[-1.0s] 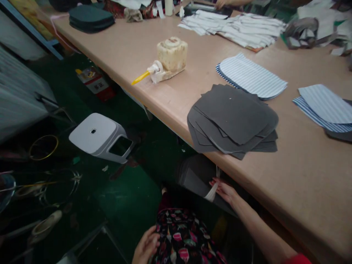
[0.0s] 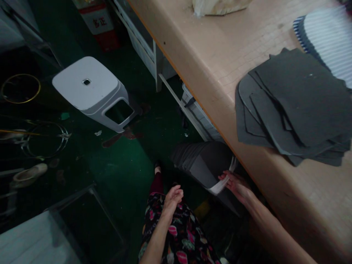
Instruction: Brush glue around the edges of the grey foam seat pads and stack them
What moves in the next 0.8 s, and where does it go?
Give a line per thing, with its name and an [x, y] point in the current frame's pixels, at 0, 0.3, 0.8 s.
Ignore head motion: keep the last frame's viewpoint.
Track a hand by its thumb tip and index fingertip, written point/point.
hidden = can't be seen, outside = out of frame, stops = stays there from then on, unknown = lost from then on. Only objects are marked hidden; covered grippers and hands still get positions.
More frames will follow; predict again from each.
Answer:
stack of grey foam seat pads: [209, 167] [207, 186] [212, 204]
white cloth tie strap: [222, 184] [220, 200] [224, 208]
left hand: [182, 192]/[180, 187] [189, 191]/[184, 183] [221, 227]/[217, 212]
right hand: [225, 173]/[225, 173] [219, 197]/[214, 199] [222, 226]/[207, 223]

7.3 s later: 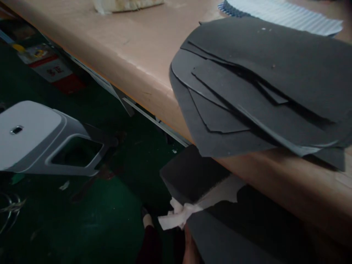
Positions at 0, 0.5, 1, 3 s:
stack of grey foam seat pads: hidden [260, 245] [250, 240] outside
white cloth tie strap: [184, 213] [184, 213] [220, 246] [215, 222]

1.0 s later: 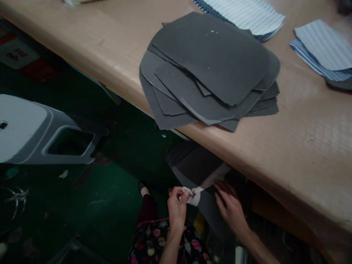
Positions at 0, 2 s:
stack of grey foam seat pads: [206, 183] [209, 199]
white cloth tie strap: [194, 194] [190, 181]
left hand: [188, 192]/[186, 191] [152, 209]/[149, 193]
right hand: [216, 191]/[212, 181] [216, 182]/[215, 182]

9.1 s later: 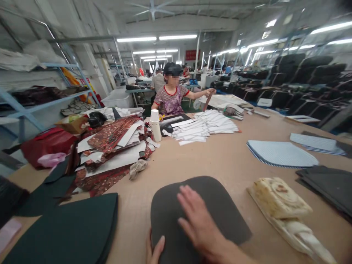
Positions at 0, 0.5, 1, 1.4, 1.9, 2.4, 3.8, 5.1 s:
stack of grey foam seat pads: [195, 220] [192, 215] [197, 220] [199, 221] [199, 222] [199, 212] [198, 206] [198, 214]
right hand: [185, 223]/[179, 200] [188, 190]/[187, 178] [205, 189]/[200, 178] [200, 198]/[194, 187] [200, 199]/[194, 186] [196, 182]/[194, 180] [195, 176]/[191, 175] [211, 162]/[212, 168]

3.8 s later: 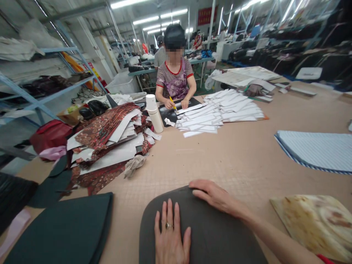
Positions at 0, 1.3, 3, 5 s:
stack of grey foam seat pads: [198, 231] [197, 243] [192, 257] [193, 181]
left hand: [182, 225]/[179, 204] [184, 227]/[176, 206] outside/[143, 250] [192, 186]/[186, 172]
right hand: [197, 188]/[191, 183] [220, 166]/[222, 174] [210, 246]/[205, 225] unknown

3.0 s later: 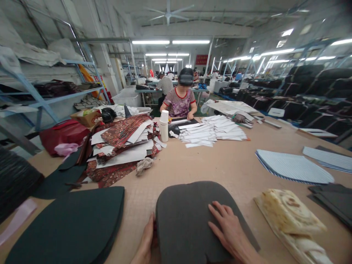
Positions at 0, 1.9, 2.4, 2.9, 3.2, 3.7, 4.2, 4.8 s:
stack of grey foam seat pads: [201, 224] [200, 172] [199, 179] [198, 180] [197, 177] [197, 180] stops
left hand: [158, 226]/[163, 220] [199, 176]/[194, 166] [188, 174]/[179, 167] unknown

